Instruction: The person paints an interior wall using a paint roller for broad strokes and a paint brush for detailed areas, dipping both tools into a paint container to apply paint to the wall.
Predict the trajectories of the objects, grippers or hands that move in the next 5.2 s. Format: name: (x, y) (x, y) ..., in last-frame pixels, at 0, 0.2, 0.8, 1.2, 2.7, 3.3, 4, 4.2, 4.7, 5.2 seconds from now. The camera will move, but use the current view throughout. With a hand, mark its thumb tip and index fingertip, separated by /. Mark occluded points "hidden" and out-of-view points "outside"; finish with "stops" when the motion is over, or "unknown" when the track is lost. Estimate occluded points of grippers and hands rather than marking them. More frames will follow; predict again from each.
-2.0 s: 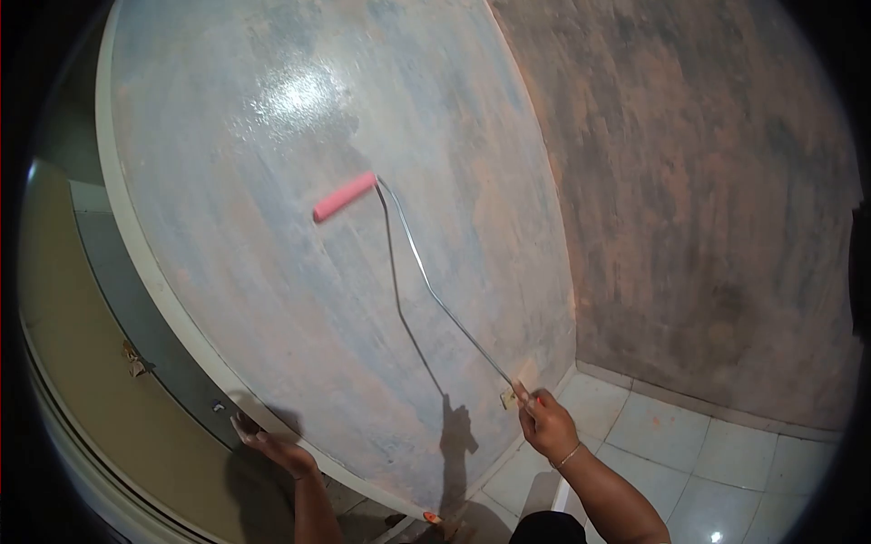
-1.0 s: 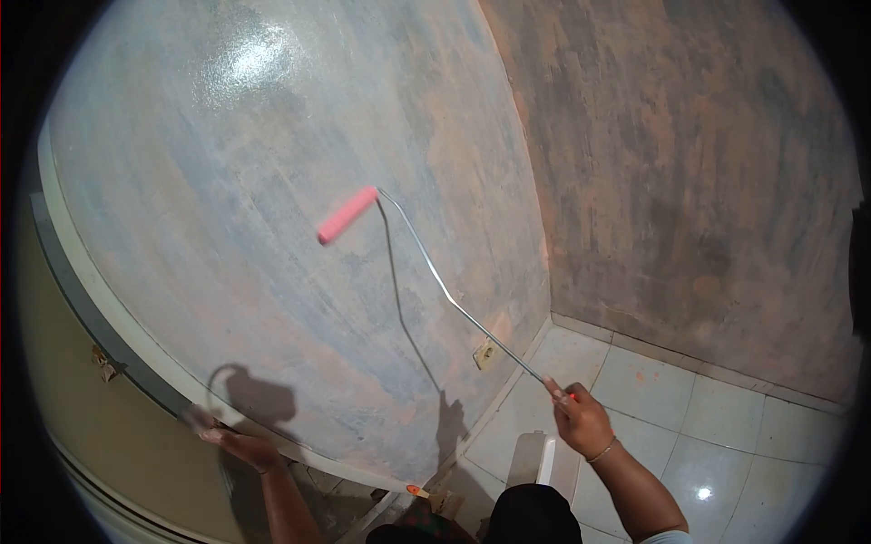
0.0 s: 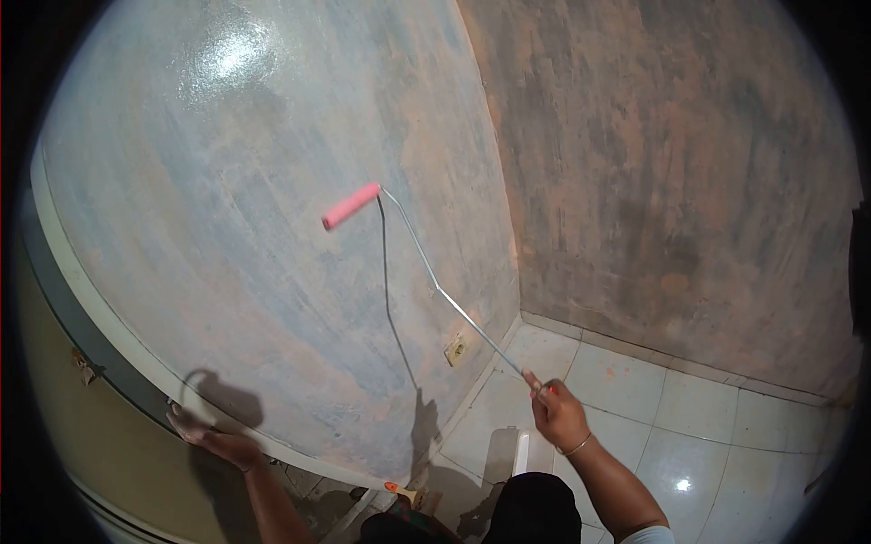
pink paint roller with long metal rod and orange handle: (440, 288) (466, 305) (500, 376) (489, 297) (562, 412) (597, 443) (588, 440) (589, 439) (594, 436) (572, 433)
right hand: (539, 400)/(528, 375) (567, 392)/(554, 370) (569, 436)/(560, 422) (573, 380)/(563, 359) (655, 447)/(637, 437) (646, 439)/(633, 438) (626, 436)/(618, 436) (629, 436)/(620, 436) (632, 430)/(630, 431) (597, 428)/(600, 425)

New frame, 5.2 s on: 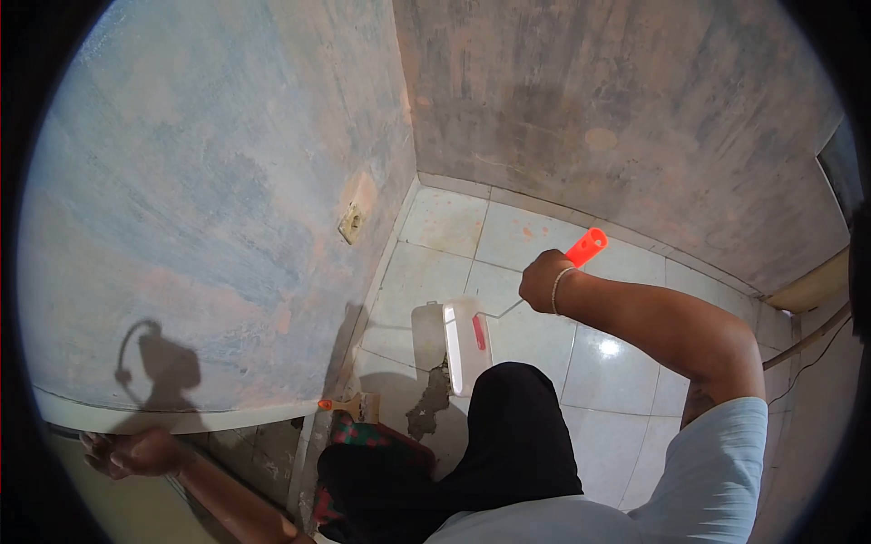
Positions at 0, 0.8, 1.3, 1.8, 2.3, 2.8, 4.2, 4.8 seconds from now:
pink paint roller with long metal rod and orange handle: (514, 306) (514, 311) (531, 308) (556, 311) (520, 272) (428, 157) (431, 204) (389, 131)
left hand: (111, 451)/(90, 441) (430, 393)/(415, 374) (464, 421)/(449, 403) (449, 415)/(434, 399) (377, 407)/(364, 392) (229, 446)/(205, 439) (151, 434)/(159, 435) (156, 442)/(151, 441)
right hand: (544, 297)/(546, 293) (543, 298)/(547, 295) (576, 297)/(578, 296) (615, 296)/(606, 296) (647, 292)/(624, 284) (537, 242)/(534, 234) (501, 259)/(493, 245) (472, 209)/(465, 187)

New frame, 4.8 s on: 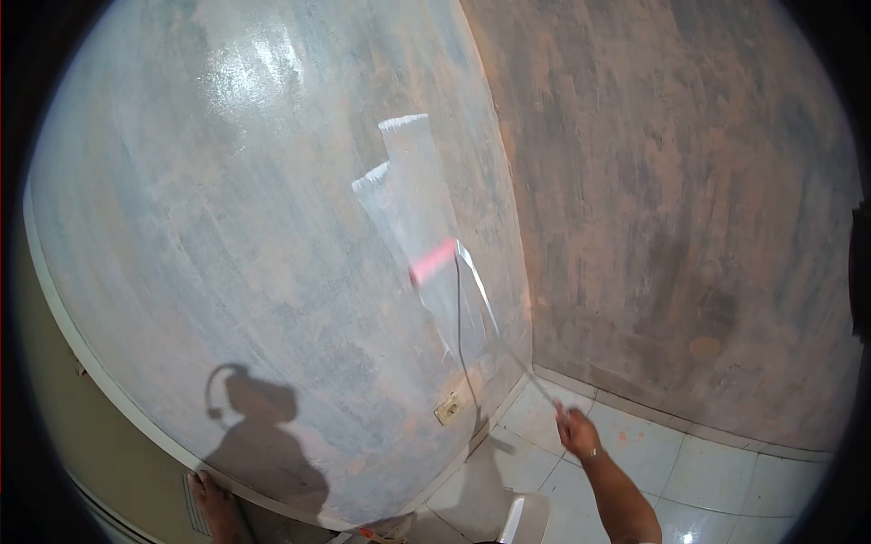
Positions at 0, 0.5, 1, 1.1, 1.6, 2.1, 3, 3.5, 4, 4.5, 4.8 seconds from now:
pink paint roller with long metal rod and orange handle: (498, 336) (479, 243) (506, 406) (503, 388) (441, 266) (482, 369) (466, 354) (408, 134) (464, 260) (488, 267) (506, 325)
left hand: (199, 474)/(194, 468) (199, 473)/(196, 467) (203, 473)/(205, 467) (202, 473)/(205, 466) (201, 473)/(208, 478) (201, 471)/(207, 474) (202, 473)/(208, 474) (205, 473)/(212, 475) (204, 473)/(206, 466) (202, 476)/(201, 465) (207, 475)/(209, 471)
right hand: (560, 423)/(556, 403) (553, 370)/(550, 339) (560, 472)/(557, 454) (559, 461)/(555, 442) (523, 402)/(518, 372) (548, 454)/(543, 432) (534, 455)/(529, 430) (512, 304)/(501, 256) (537, 390)/(533, 357) (553, 382)/(549, 356) (559, 420)/(557, 395)

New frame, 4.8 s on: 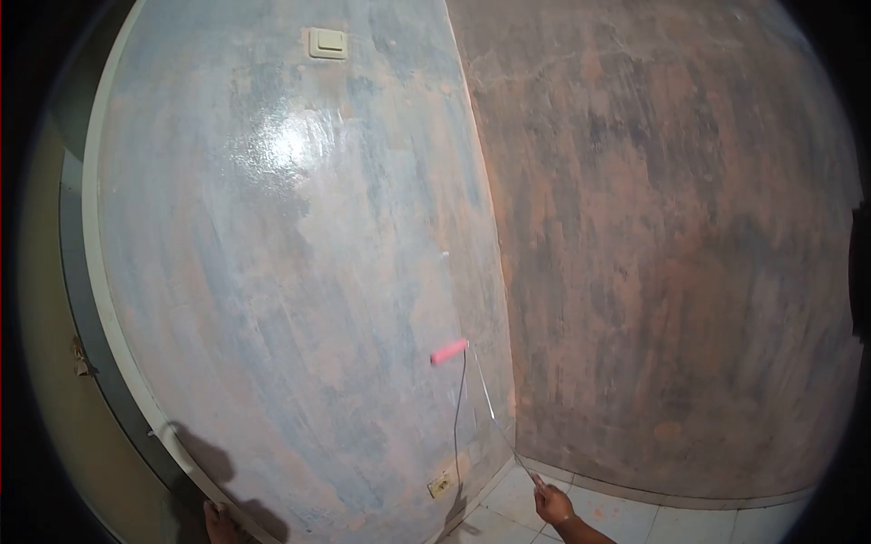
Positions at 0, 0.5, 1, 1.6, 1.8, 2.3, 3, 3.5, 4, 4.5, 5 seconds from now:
pink paint roller with long metal rod and orange handle: (494, 418) (487, 315) (497, 325) (518, 386) (509, 328) (468, 238) (422, 158) (462, 364) (431, 312) (378, 204) (376, 198)
right hand: (535, 492)/(534, 473) (532, 416)/(530, 392) (539, 419)/(536, 398) (563, 453)/(559, 434) (562, 412)/(556, 390) (523, 350)/(517, 324) (491, 290)/(485, 261) (515, 452)/(512, 430) (487, 428)/(484, 400) (444, 341)/(441, 302) (451, 336)/(443, 300)

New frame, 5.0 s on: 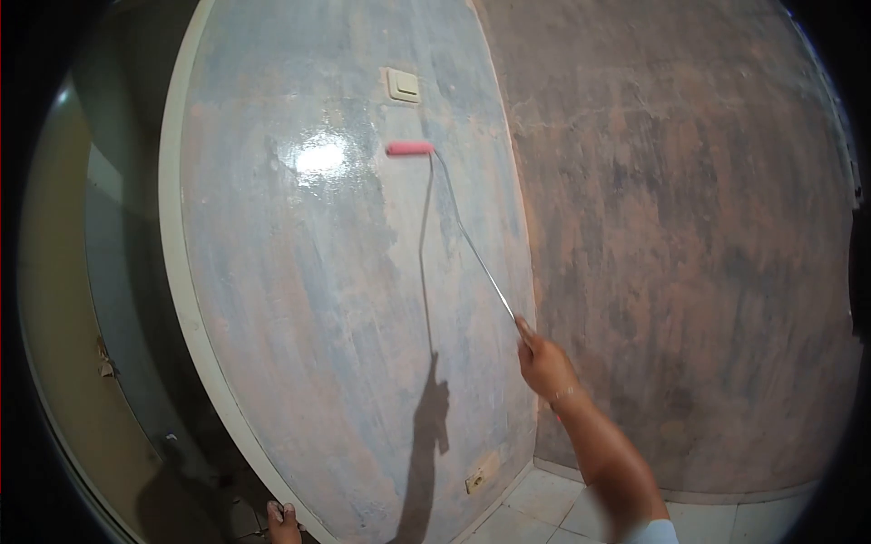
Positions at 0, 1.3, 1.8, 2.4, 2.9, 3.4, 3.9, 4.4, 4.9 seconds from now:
pink paint roller with long metal rod and orange handle: (465, 235) (489, 304) (475, 369) (426, 292) (459, 427) (486, 508) (498, 509) (509, 530) (510, 523)
left hand: (288, 506)/(282, 502) (288, 506)/(288, 511) (286, 507)/(287, 505) (286, 505)/(287, 509) (287, 505)/(287, 501) (286, 502)/(288, 503) (285, 506)/(288, 509) (302, 529)/(303, 532) (324, 541)/(325, 542)
right hand: (522, 341)/(516, 315) (542, 395)/(538, 370) (524, 466)/(523, 444) (493, 424)/(490, 393) (515, 507)/(511, 485) outside/(529, 542) outside outside/(553, 542) (566, 542)/(554, 535)

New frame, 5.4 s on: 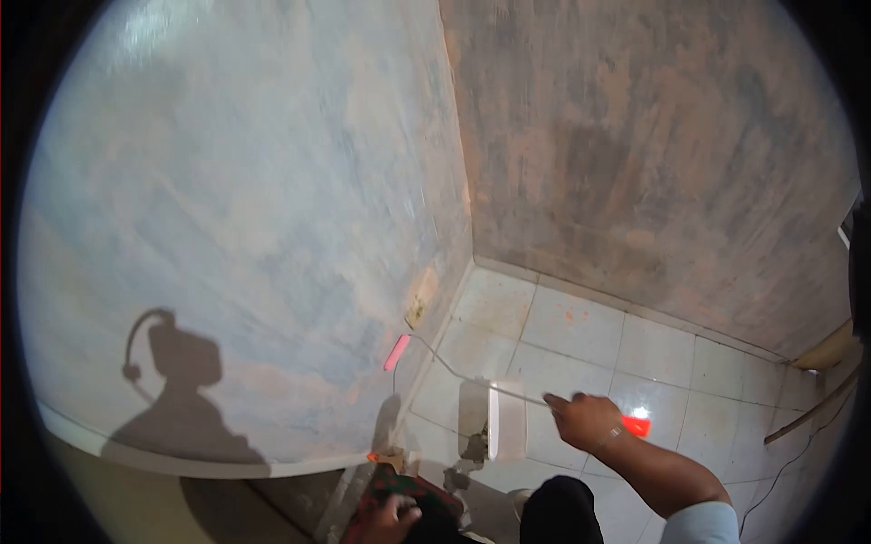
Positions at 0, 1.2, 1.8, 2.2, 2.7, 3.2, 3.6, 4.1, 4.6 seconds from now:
pink paint roller with long metal rod and orange handle: (470, 379) (511, 230) (472, 203) (489, 181) (538, 39) (492, 156) (537, 9) (509, 94) (540, 12)
left hand: (416, 511)/(408, 502) outside outside outside/(289, 541) outside outside/(338, 541) outside outside (363, 527)/(356, 530)
right hand: (565, 415)/(552, 400) (566, 277)/(542, 297) (497, 223)/(498, 242) (518, 201)/(523, 210) (602, 53)/(621, 44) (511, 167)/(515, 169) (636, 18)/(631, 9) (549, 107)/(560, 103) (630, 9)/(601, 25)

